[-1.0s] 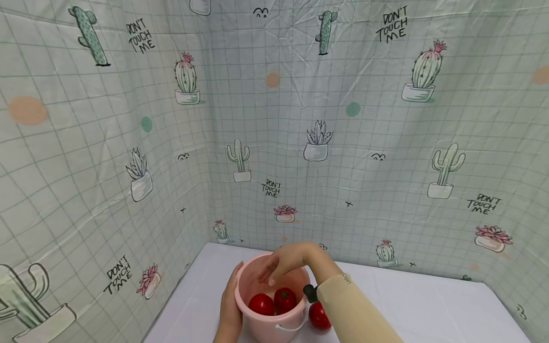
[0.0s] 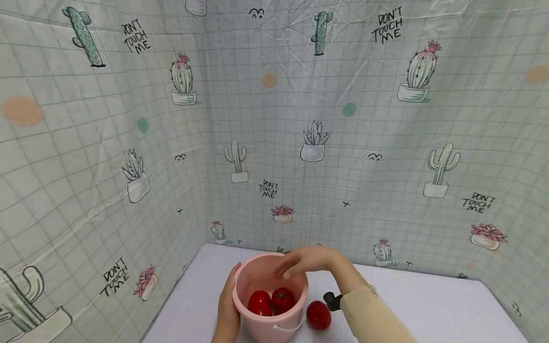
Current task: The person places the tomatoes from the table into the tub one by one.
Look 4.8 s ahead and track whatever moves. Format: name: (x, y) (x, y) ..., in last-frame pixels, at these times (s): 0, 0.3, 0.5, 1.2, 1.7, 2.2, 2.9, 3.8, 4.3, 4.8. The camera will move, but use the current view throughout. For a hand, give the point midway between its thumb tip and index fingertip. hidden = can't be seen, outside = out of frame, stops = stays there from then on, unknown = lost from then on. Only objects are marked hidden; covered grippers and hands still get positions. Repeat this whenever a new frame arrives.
red tomato: (318, 315) (318, 315) (318, 315) (318, 315) (318, 315) (319, 315) (320, 314) (324, 294) (325, 277) (324, 262)
right hand: (281, 271) (299, 259) (307, 263) (309, 292) (309, 299) (312, 304) (314, 304) (320, 284) (322, 268) (321, 253)

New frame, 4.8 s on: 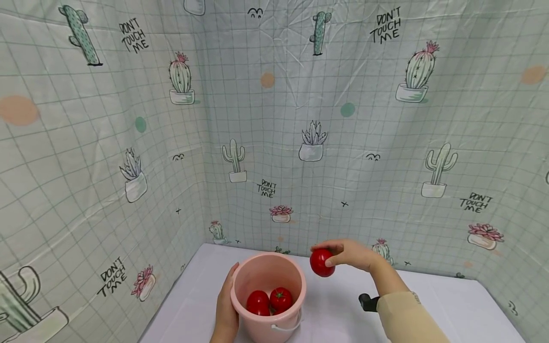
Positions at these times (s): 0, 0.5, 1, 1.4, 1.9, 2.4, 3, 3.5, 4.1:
red tomato: (323, 262) (315, 252) (298, 254) (287, 263) (276, 278) (268, 286) stops
right hand: (319, 253) (312, 244) (296, 247) (282, 256) (269, 271) (262, 282) (265, 286) (289, 277) (343, 311)

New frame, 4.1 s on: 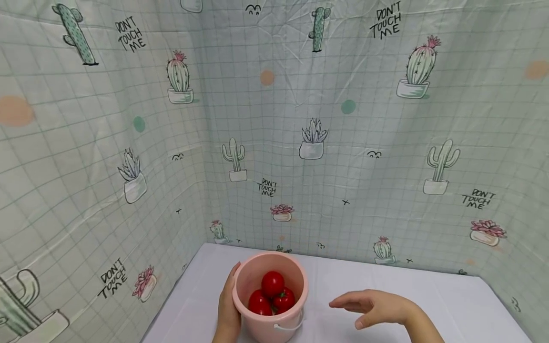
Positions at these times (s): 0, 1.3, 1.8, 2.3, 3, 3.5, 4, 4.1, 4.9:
red tomato: hidden hidden hidden hidden (347, 326) (335, 285) (320, 268) (316, 269) (282, 276)

